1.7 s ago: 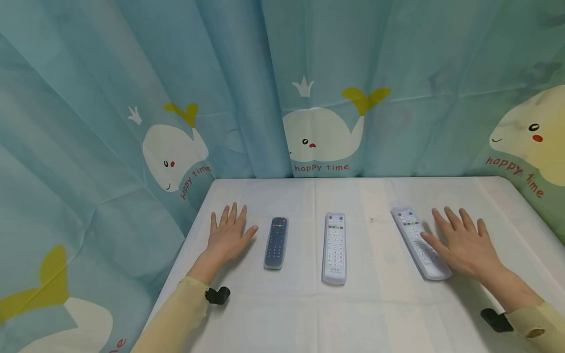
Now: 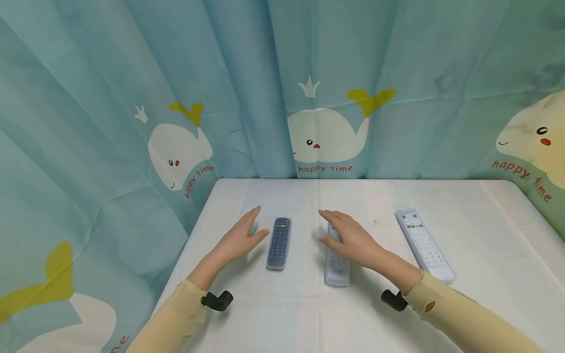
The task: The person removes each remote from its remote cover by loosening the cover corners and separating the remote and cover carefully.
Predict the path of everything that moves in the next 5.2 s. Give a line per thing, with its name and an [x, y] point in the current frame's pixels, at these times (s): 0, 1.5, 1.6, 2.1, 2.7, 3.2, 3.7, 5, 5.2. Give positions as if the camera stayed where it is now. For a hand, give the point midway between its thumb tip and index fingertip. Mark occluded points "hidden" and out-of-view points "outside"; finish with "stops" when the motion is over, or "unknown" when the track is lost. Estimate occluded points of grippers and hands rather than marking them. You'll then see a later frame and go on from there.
black remote control: [279, 243] [279, 243] [279, 243] [279, 243] [279, 237] [279, 224] [279, 217] [274, 236] [276, 241]
translucent silicone remote cover: [279, 243] [279, 243] [279, 243] [279, 243] [279, 238] [279, 224] [279, 218] [274, 236] [276, 241]
left hand: [262, 219] [268, 229] [269, 230] [273, 234] [273, 229] [272, 217] [272, 217] [274, 235] [275, 238]
right hand: [320, 226] [291, 232] [291, 233] [289, 234] [288, 229] [288, 221] [286, 218] [282, 236] [284, 236]

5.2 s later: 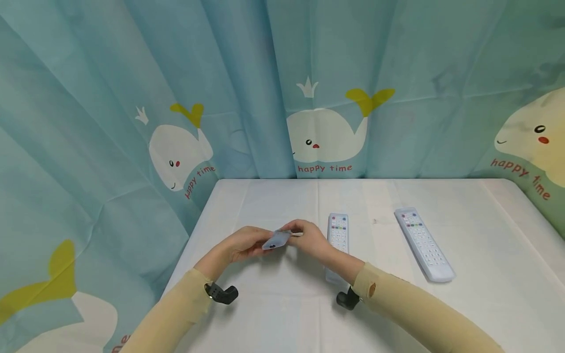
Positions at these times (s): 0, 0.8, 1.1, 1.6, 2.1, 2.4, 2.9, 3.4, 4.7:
black remote control: [276, 240] [280, 248] [281, 245] [281, 237] [280, 229] stops
left hand: [275, 237] [275, 236] [276, 232] [275, 226] [274, 222] [273, 220] [274, 214] [276, 213] [276, 219]
right hand: [284, 236] [288, 239] [288, 236] [287, 231] [287, 225] [287, 224] [286, 215] [284, 208] [286, 207]

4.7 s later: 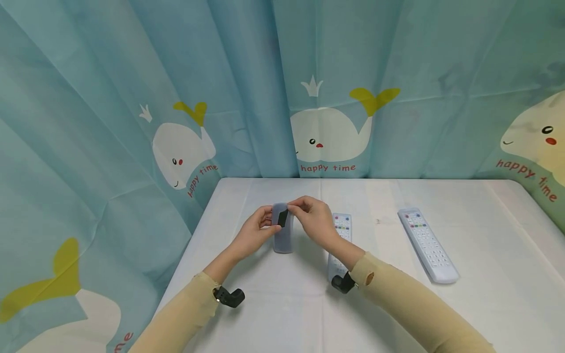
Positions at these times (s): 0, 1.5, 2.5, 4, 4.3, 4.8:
right hand: [289, 207] [286, 209] [282, 217] [284, 218] [287, 215] [288, 223]

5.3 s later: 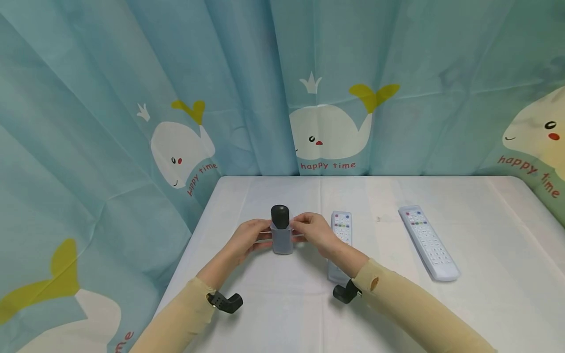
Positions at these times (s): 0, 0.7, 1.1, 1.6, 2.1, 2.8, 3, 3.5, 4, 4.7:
black remote control: [282, 228] [281, 228] [281, 227] [280, 229] [284, 227] [285, 225] [286, 225] [285, 222] [289, 214] [292, 214]
left hand: [272, 224] [270, 230] [270, 232] [269, 240] [274, 238] [278, 236] [279, 236] [278, 232] [278, 230] [279, 240]
right hand: [290, 224] [291, 231] [293, 235] [292, 238] [294, 240] [302, 210] [296, 205] [288, 206] [293, 200] [295, 198]

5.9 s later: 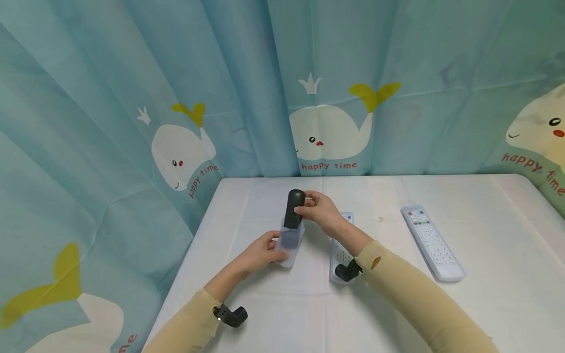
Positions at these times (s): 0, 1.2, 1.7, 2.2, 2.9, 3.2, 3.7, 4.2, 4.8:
translucent silicone remote cover: [290, 244] [289, 250] [287, 252] stops

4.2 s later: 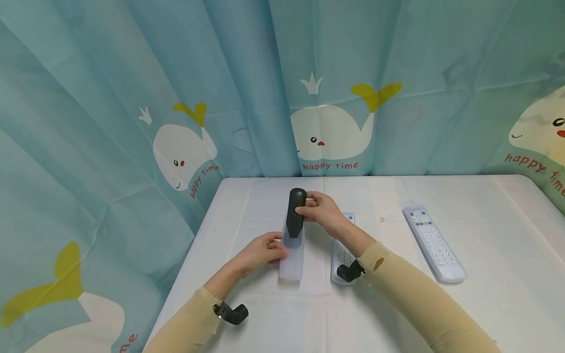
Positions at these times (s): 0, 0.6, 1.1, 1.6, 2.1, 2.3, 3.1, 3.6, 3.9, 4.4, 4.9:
black remote control: [296, 216] [294, 218] [295, 216] [299, 208] [312, 195] [311, 199] [299, 208] [287, 229] [288, 230] [287, 236] [287, 239]
translucent silicone remote cover: [291, 254] [289, 256] [287, 258] [288, 257] [282, 259] [281, 254] [265, 244] [261, 243] stops
left hand: [288, 246] [288, 245] [286, 247] [286, 246] [279, 250] [280, 246] [263, 233] [259, 231] stops
right hand: [298, 202] [296, 206] [299, 203] [303, 197] [320, 184] [317, 189] [301, 207] [291, 229] [292, 234] [290, 241] [288, 249]

